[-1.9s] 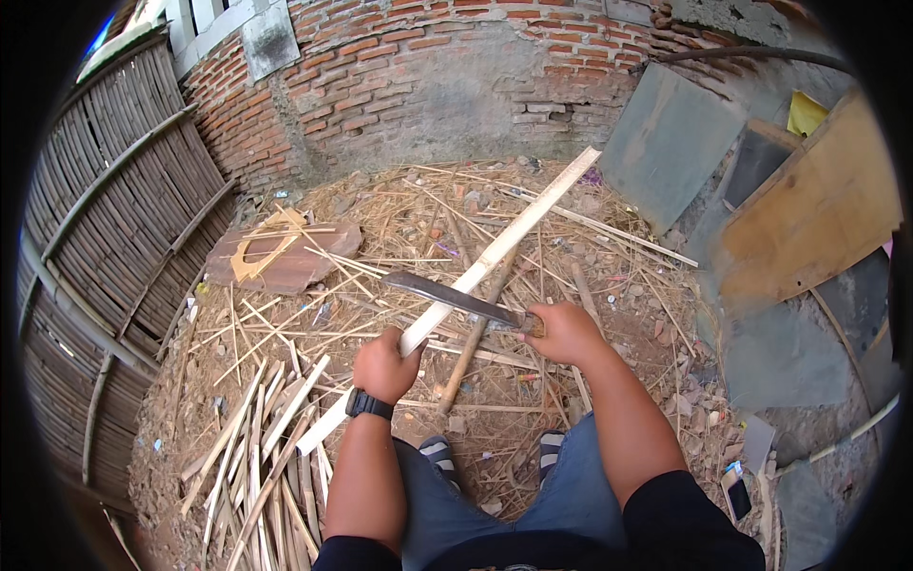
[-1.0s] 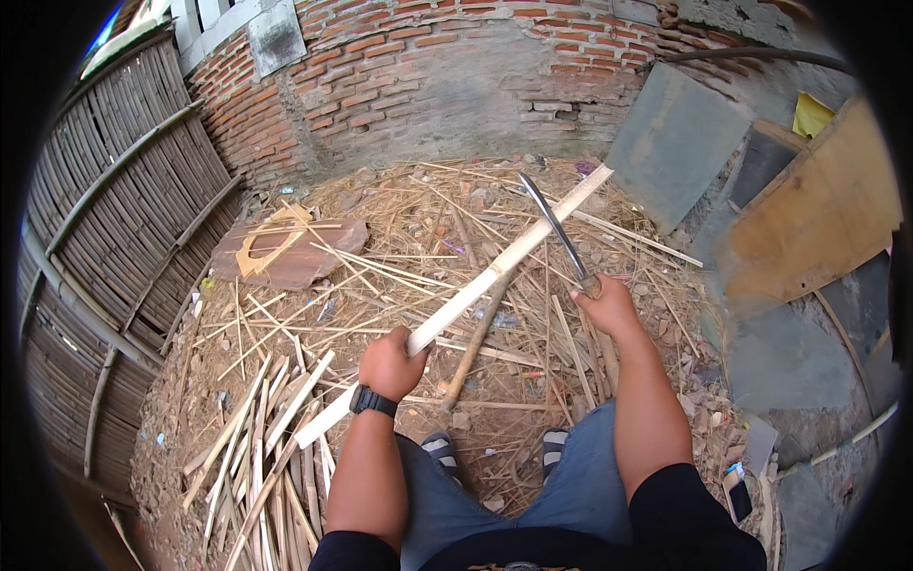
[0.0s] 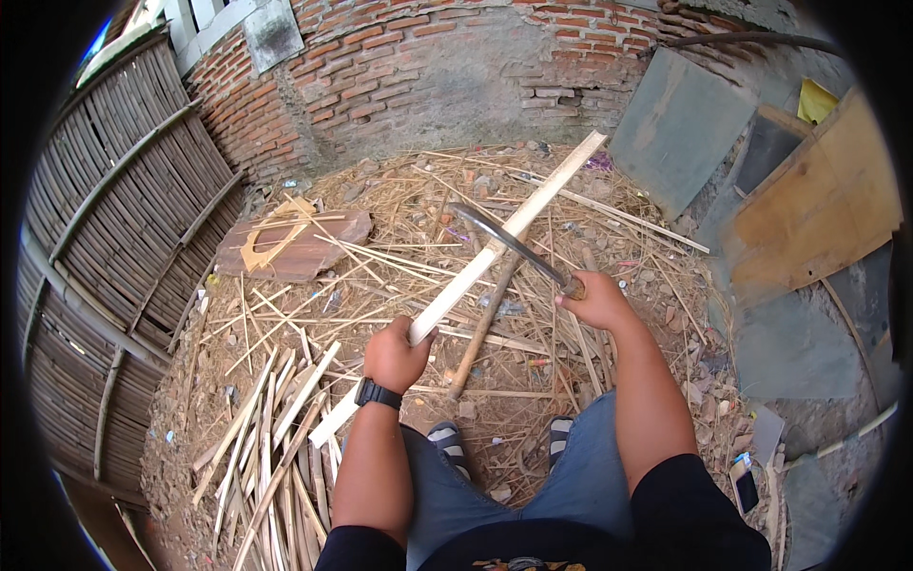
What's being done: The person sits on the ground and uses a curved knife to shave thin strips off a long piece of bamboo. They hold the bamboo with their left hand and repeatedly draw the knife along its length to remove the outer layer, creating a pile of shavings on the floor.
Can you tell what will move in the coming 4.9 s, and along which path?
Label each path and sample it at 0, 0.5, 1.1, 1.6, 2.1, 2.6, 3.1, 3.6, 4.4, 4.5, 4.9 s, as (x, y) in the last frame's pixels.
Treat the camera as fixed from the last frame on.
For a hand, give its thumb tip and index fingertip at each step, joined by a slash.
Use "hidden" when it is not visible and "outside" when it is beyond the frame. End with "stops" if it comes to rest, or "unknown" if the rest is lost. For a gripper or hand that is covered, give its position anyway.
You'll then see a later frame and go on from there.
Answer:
long pale bamboo strip: (462, 284) (462, 284) (466, 284) (467, 289) (468, 292) (459, 296) (464, 296) (473, 300) (473, 307) stops
curved knife with wooden handle: (519, 247) (486, 279) (509, 252) (562, 220) (563, 225) (517, 250) (489, 278) (539, 235) (502, 271) (494, 280) (510, 264)
left hand: (435, 333)/(411, 339) (435, 333)/(411, 342) (438, 334)/(414, 342) (440, 334)/(415, 338) (441, 335)/(416, 341) (436, 337)/(414, 342) (438, 339)/(415, 344) (448, 341)/(423, 344) stops
right hand: (558, 302)/(568, 281) (539, 317)/(549, 289) (551, 306)/(561, 281) (574, 284)/(587, 268) (575, 287)/(587, 272) (557, 303)/(567, 281) (545, 316)/(552, 288) (564, 297)/(576, 274) (549, 316)/(555, 287) (544, 322)/(552, 293) (551, 313)/(561, 283)

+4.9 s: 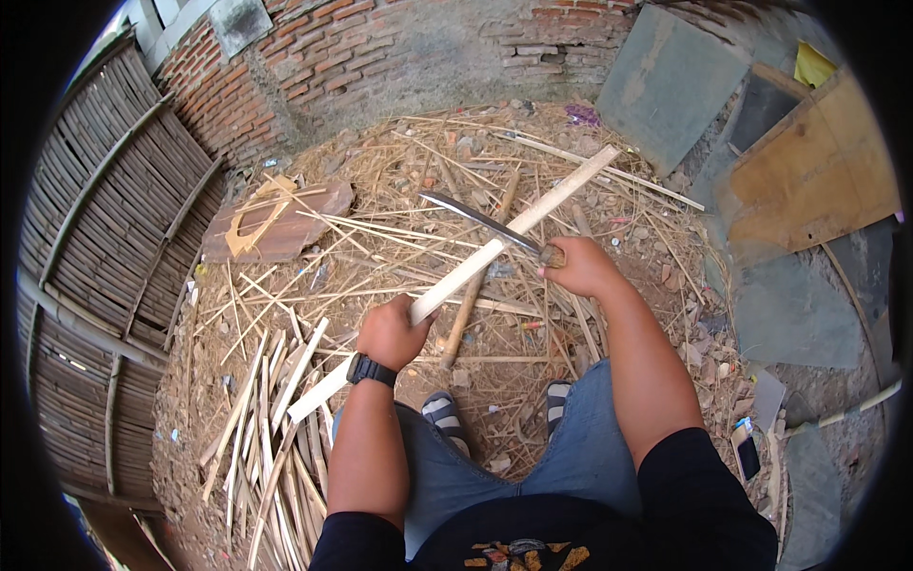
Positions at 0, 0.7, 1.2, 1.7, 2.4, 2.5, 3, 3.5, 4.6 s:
curved knife with wooden handle: (494, 226) (500, 222) (513, 212) (514, 208) (509, 215) stops

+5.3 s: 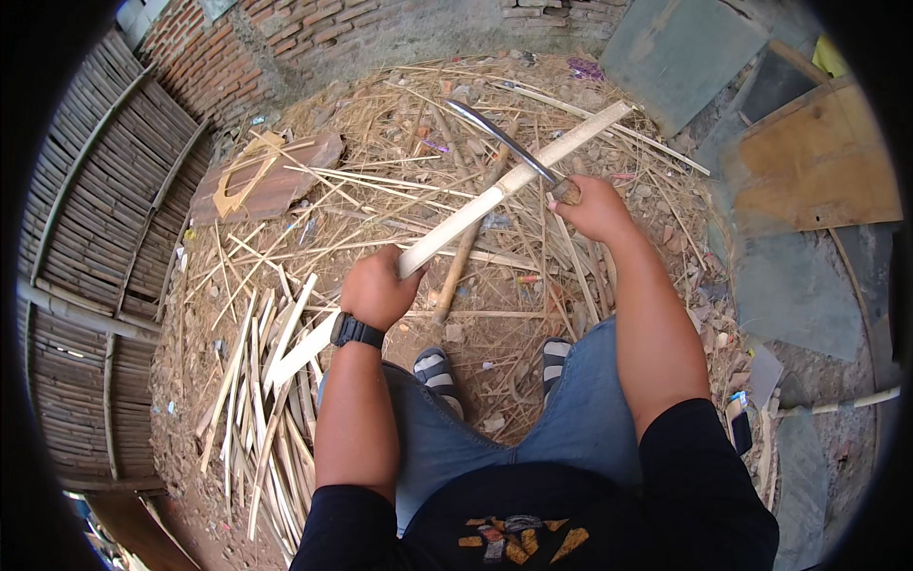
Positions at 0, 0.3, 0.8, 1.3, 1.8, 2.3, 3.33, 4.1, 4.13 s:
curved knife with wooden handle: (518, 148) (539, 135) (550, 121) (556, 125) (563, 125) (504, 154) (529, 140) (521, 151) (521, 151)
right hand: (550, 211)/(563, 185) (558, 201)/(571, 181) (566, 192)/(581, 180) (569, 195)/(582, 180) (572, 194)/(589, 174) (551, 208)/(566, 183) (557, 205)/(574, 183) (554, 213)/(568, 186) (554, 213)/(568, 186)

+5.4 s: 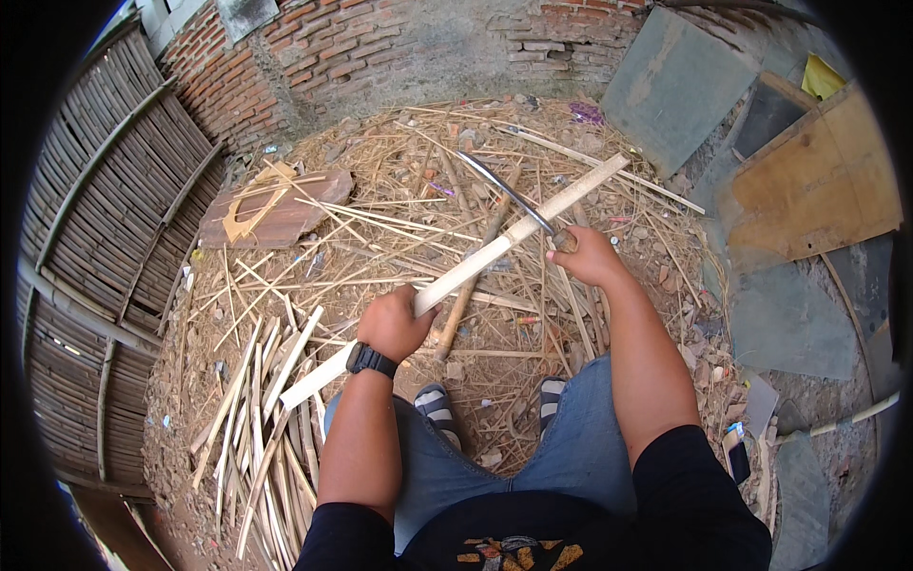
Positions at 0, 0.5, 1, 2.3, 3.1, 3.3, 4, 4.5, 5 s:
long pale bamboo strip: (461, 274) (461, 262) (459, 252) (458, 257) (460, 253) (457, 263) (459, 254) (460, 256) (458, 249)
curved knife with wooden handle: (521, 200) (503, 200) (478, 212) (549, 170) (498, 199) (552, 176) (522, 179) (524, 181) (516, 178)
right hand: (551, 257)/(564, 231) (548, 252)/(562, 232) (534, 260)/(547, 236) (560, 241)/(574, 223) (547, 253)/(556, 232) (565, 241)/(577, 229) (553, 245)/(567, 231) stops

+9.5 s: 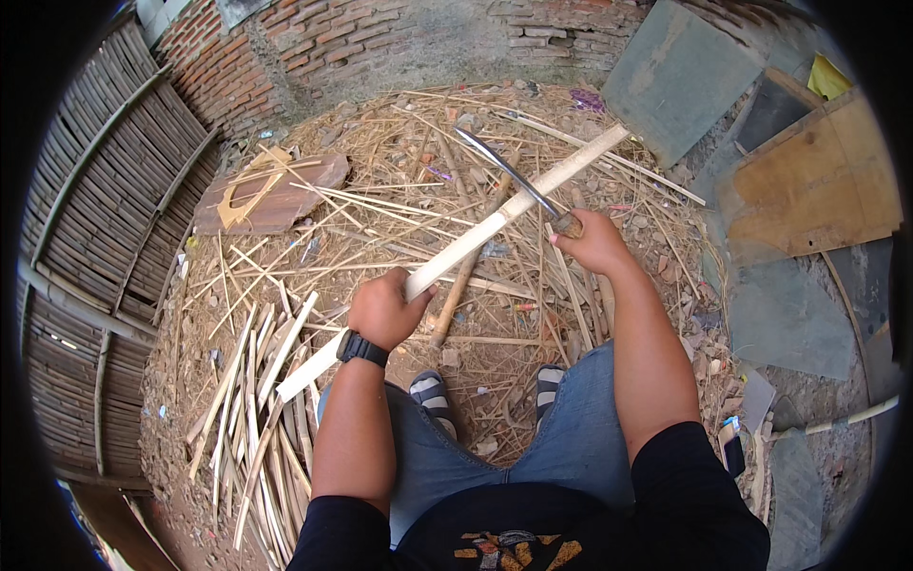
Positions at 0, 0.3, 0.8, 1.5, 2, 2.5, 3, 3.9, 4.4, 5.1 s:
curved knife with wooden handle: (522, 181) (515, 182) (514, 185) (512, 173) (535, 167) (533, 168) (507, 185) stops

